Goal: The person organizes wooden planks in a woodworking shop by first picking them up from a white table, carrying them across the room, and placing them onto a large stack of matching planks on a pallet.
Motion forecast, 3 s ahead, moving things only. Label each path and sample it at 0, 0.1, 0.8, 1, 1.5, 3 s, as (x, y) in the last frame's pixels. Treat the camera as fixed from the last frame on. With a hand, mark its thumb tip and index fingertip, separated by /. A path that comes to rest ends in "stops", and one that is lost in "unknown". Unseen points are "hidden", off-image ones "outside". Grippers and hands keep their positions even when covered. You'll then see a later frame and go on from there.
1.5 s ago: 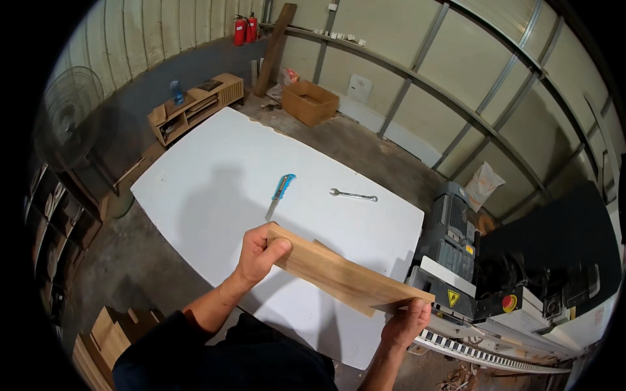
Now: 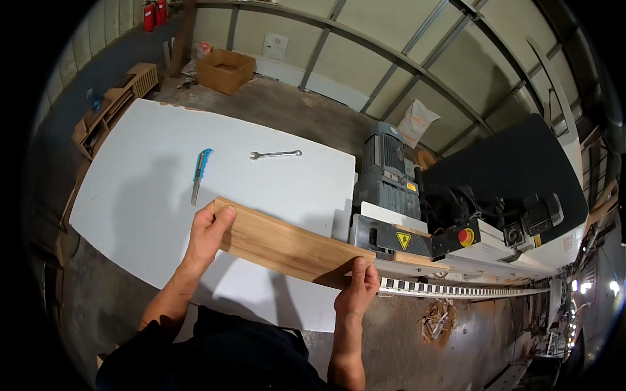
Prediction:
light brown wooden plank: (291, 249) (291, 247) (380, 239) (382, 239) hidden hidden
light brown wooden plank: (280, 253) (280, 253) (280, 253) (284, 242) (298, 236) (285, 247)
left hand: (233, 210)/(239, 211) (234, 208)/(241, 210) (250, 236)/(246, 219) (272, 243)/(271, 227) (250, 223)/(252, 223) (227, 223)/(233, 226)
right hand: (363, 263)/(355, 257) (356, 261)/(350, 257) (364, 249)/(351, 249) (363, 241)/(353, 241) (287, 268)/(295, 259) (342, 255)/(336, 254)

